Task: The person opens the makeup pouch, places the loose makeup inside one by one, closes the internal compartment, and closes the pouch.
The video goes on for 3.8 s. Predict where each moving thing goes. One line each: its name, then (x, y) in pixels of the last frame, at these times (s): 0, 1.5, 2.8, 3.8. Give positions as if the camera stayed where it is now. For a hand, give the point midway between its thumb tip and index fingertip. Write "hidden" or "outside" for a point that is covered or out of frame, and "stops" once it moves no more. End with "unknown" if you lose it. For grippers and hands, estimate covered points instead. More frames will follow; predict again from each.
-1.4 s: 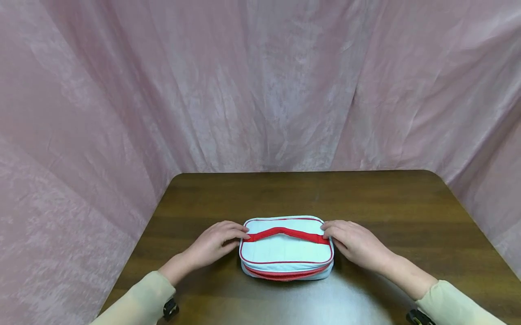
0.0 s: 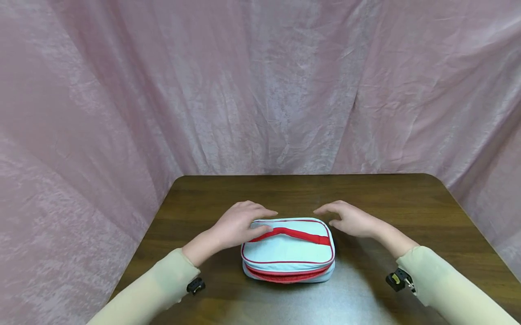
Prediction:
left hand: (271, 222) (285, 235) (281, 227) (281, 223)
right hand: (320, 216) (320, 220) (339, 243) (327, 272)

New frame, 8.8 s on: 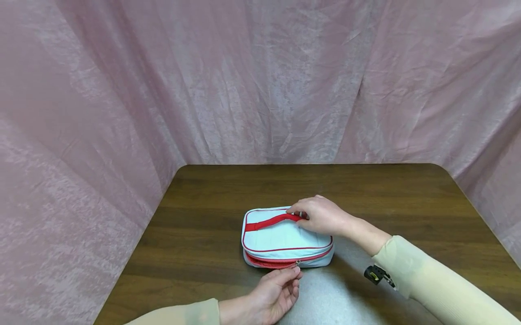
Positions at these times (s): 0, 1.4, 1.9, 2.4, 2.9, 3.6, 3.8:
white makeup pouch with red trim: (288, 237) (285, 236) (289, 233) (290, 232) (291, 231) (292, 227) (293, 226)
left hand: (297, 267) (264, 262) (247, 251) (237, 234) (239, 217) (245, 201) (249, 197)
right hand: (290, 218) (294, 221) (298, 218) stops

